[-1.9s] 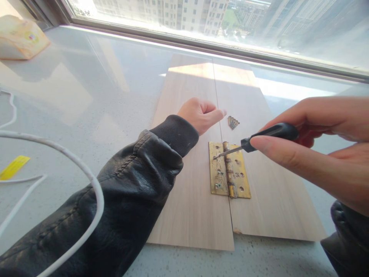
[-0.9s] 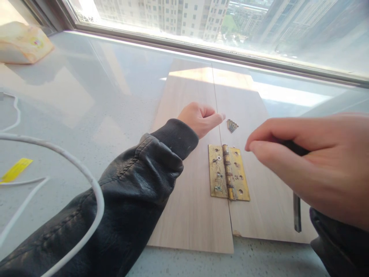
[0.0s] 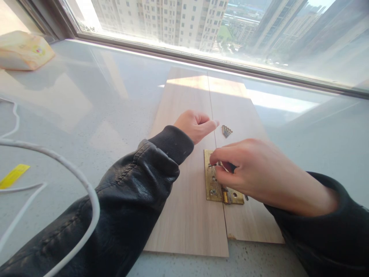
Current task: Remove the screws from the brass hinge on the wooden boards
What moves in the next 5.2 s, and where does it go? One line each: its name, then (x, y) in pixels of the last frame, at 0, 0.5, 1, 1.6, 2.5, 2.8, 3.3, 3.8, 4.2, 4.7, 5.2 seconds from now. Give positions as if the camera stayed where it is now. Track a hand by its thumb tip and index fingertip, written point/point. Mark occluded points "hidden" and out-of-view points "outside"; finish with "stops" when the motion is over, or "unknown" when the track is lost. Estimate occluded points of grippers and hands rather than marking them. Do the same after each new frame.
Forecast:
black-handled screwdriver: (232, 168) (272, 151) (258, 157) (258, 153) (258, 155) (257, 155) (256, 155) (256, 156) (256, 155) (256, 157) (268, 145)
small metal screw: (211, 165) (243, 137) (230, 137) (231, 137) (231, 138) (230, 136) stops
right hand: (224, 165)/(233, 173) (249, 134)/(248, 138) (236, 134)/(236, 139) (235, 135)/(239, 138) (235, 135)/(238, 139) (234, 134)/(237, 138) (235, 134)/(237, 137) (236, 134)/(238, 137) (233, 134)/(237, 137) (230, 134)/(237, 137) (245, 125)/(251, 131)

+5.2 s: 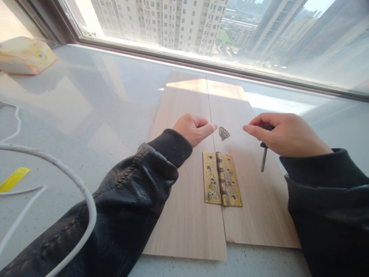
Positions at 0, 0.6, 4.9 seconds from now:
black-handled screwdriver: (266, 148) (249, 160) (256, 199)
right hand: (243, 128)/(249, 133) (239, 127)/(243, 146) (288, 214)/(244, 216)

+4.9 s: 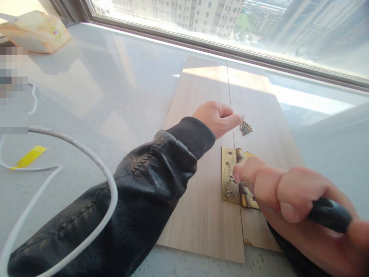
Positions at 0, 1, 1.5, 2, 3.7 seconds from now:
black-handled screwdriver: (314, 209) (282, 203) (300, 228) (287, 212) (304, 205)

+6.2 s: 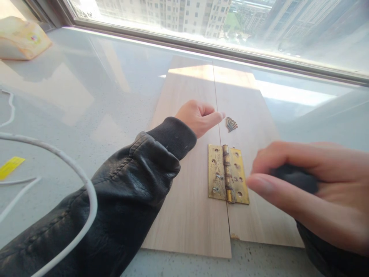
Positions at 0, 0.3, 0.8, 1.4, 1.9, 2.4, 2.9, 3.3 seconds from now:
black-handled screwdriver: hidden (241, 185) (243, 191) (264, 136) (263, 137) (261, 135) stops
small metal screw: (217, 176) (216, 176) (217, 176) (234, 136) (236, 135) (234, 132) stops

